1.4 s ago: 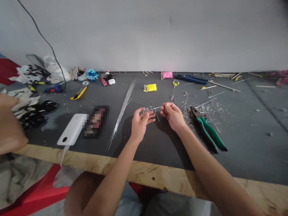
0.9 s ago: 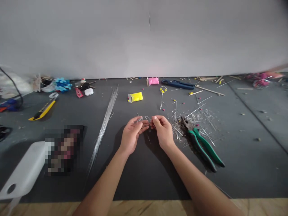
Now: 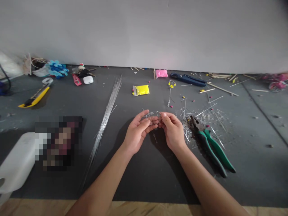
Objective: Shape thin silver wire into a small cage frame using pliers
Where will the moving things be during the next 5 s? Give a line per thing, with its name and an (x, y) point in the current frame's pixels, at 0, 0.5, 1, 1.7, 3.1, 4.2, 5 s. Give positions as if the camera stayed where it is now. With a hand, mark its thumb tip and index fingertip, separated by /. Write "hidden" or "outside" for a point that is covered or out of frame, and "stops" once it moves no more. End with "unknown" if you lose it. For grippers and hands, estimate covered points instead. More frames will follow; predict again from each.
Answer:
left hand: (150, 120)/(149, 111) (152, 123)/(147, 109) (148, 120)/(150, 114) (147, 118)/(148, 115) (150, 120)/(151, 118) stops

